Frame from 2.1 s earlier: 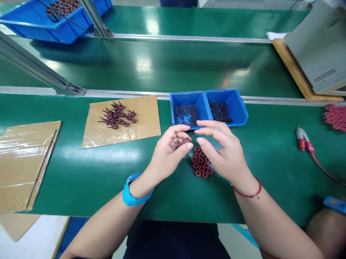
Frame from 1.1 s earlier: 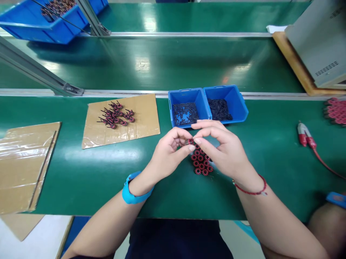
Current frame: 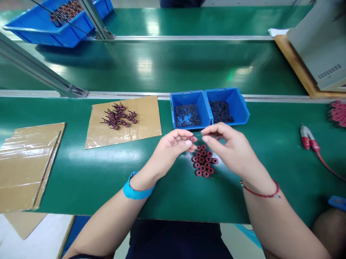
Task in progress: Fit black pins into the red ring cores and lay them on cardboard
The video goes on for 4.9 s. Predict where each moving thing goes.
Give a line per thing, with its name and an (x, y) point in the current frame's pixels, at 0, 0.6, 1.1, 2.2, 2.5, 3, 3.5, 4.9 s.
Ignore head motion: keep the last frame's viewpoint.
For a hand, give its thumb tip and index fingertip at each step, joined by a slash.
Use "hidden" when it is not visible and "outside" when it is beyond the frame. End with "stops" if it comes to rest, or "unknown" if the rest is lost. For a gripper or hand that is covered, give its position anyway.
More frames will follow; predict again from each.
red ring core with wire leads: (192, 140) (193, 142) (189, 142) (163, 124) (168, 126) (179, 132) (181, 135) (184, 133)
thin black pin: hidden hidden hidden hidden (184, 113) (186, 128) (198, 121) (184, 126)
left hand: (194, 141)/(192, 137) (194, 141)/(197, 139) (191, 136)/(191, 143) (161, 119)/(162, 122) (166, 120)/(167, 125) (177, 128)/(181, 129) (179, 132)/(182, 133) (184, 135)/(181, 130)
right hand: (205, 136)/(203, 137) (212, 134)/(210, 136) (202, 118)/(202, 122) (184, 121)/(182, 122) (187, 112)/(186, 114) (187, 132)/(186, 134) (196, 119)/(202, 120) (195, 119)/(196, 123)

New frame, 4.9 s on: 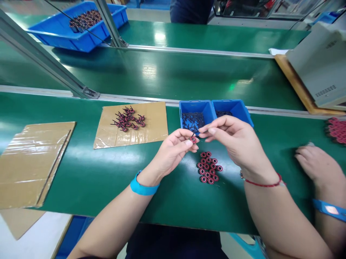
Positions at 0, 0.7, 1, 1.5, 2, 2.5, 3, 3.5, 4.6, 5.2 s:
red ring core with wire leads: (194, 140) (194, 141) (178, 126) (164, 116) (181, 129) (191, 138) (192, 139) (187, 134) (142, 118) (142, 118)
thin black pin: (195, 133) (193, 135) (174, 122) hidden hidden hidden hidden hidden hidden hidden
thin black pin: hidden (202, 135) (191, 133) (181, 132) (195, 130) (197, 132) (195, 134) (187, 129) hidden hidden
left hand: (195, 141)/(192, 137) (195, 142)/(192, 137) (179, 128)/(176, 124) (164, 118)/(160, 116) (183, 132)/(178, 123) (195, 144)/(189, 131) (196, 145)/(191, 133) (192, 139)/(189, 131) (171, 142)/(172, 134) (203, 155)/(201, 150)
right hand: (206, 128)/(206, 131) (205, 133)/(204, 129) (199, 142)/(198, 144) (185, 138)/(183, 136) (196, 132)/(196, 130) (207, 132)/(208, 131) (207, 134)/(208, 133) (220, 123)/(218, 115) (226, 120)/(222, 121) (214, 148)/(212, 152)

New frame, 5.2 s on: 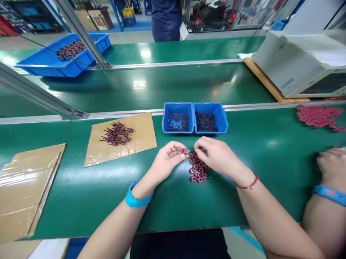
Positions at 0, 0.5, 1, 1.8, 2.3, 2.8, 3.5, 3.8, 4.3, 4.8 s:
left hand: (187, 156)/(185, 151) (188, 156)/(187, 152) (186, 155)/(184, 149) (182, 150)/(186, 152) (184, 150)/(187, 153) (184, 151)/(183, 150) (185, 151)/(188, 148) (185, 151)/(188, 148) (186, 153)/(188, 149) (187, 154)/(186, 149)
right hand: (198, 148)/(197, 152) (192, 150)/(193, 152) (191, 149)/(193, 146) (193, 145)/(193, 143) (189, 150)/(189, 148) (200, 138)/(202, 141) (195, 143)/(197, 145) (195, 142)/(197, 144) (191, 146)/(195, 150) (193, 146)/(192, 143)

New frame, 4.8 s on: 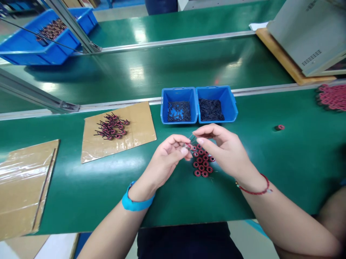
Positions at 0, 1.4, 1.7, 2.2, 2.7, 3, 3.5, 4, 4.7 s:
red ring core with wire leads: (188, 147) (189, 149) (189, 149) (186, 146) (187, 145) (171, 133) (159, 128) (162, 131) (176, 141)
thin black pin: hidden hidden hidden hidden hidden hidden hidden (177, 107) (183, 134)
left hand: (190, 149)/(189, 143) (191, 150)/(189, 140) (192, 150)/(190, 141) (189, 147)/(186, 141) (190, 150)/(185, 142) (174, 136)/(171, 131) (159, 128)/(159, 127) (164, 129)/(163, 127) (175, 140)/(178, 136)
right hand: (197, 139)/(195, 135) (194, 142)/(192, 144) (197, 141)/(195, 146) (205, 132)/(205, 136) (196, 144)/(196, 150) (193, 116)/(192, 121) (173, 118)/(176, 117) (179, 108)/(177, 112) (180, 137)/(180, 138)

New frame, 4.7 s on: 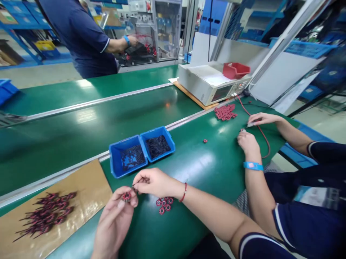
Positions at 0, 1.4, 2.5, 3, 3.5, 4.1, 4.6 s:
red ring core with wire leads: (126, 197) (133, 196) (136, 197) (137, 195) (139, 196) (134, 193) (136, 192)
thin black pin: (135, 184) (146, 178) (146, 179) (143, 186) (143, 186) (134, 187) (135, 187)
left hand: (124, 198)/(129, 190) (131, 198)/(135, 193) (133, 196)/(141, 192) (133, 196)/(140, 192) (134, 196)/(141, 191) (134, 195)/(136, 187) (135, 196)/(135, 189)
right hand: (133, 189)/(133, 189) (146, 179)/(144, 181) (147, 179)/(144, 182) (145, 183)/(141, 187) (146, 185)/(139, 182) (145, 179)/(144, 178) (145, 183)/(141, 185)

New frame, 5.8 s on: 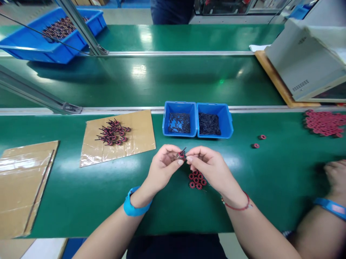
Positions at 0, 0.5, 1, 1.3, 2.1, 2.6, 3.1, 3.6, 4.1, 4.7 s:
red ring core with wire leads: (182, 155) (183, 158) (182, 158) (183, 158) (185, 159) (183, 157) (181, 155) (180, 155) (128, 147) (119, 141)
left hand: (184, 161)/(179, 153) (186, 162)/(182, 156) (185, 162)/(182, 156) (185, 163)/(183, 156) (185, 163)/(184, 157) (186, 162)/(183, 154) (183, 159)/(179, 148) (183, 160)/(182, 149) (136, 150)/(134, 146) (128, 154)/(122, 151)
right hand: (186, 158)/(186, 159) (189, 158)/(189, 162) (196, 152)/(196, 155) (195, 155)/(194, 157) (194, 157)/(193, 159) (196, 156)/(195, 148) (189, 157)/(187, 155) (187, 158)/(185, 154) (200, 150)/(195, 148) (200, 149)/(195, 147)

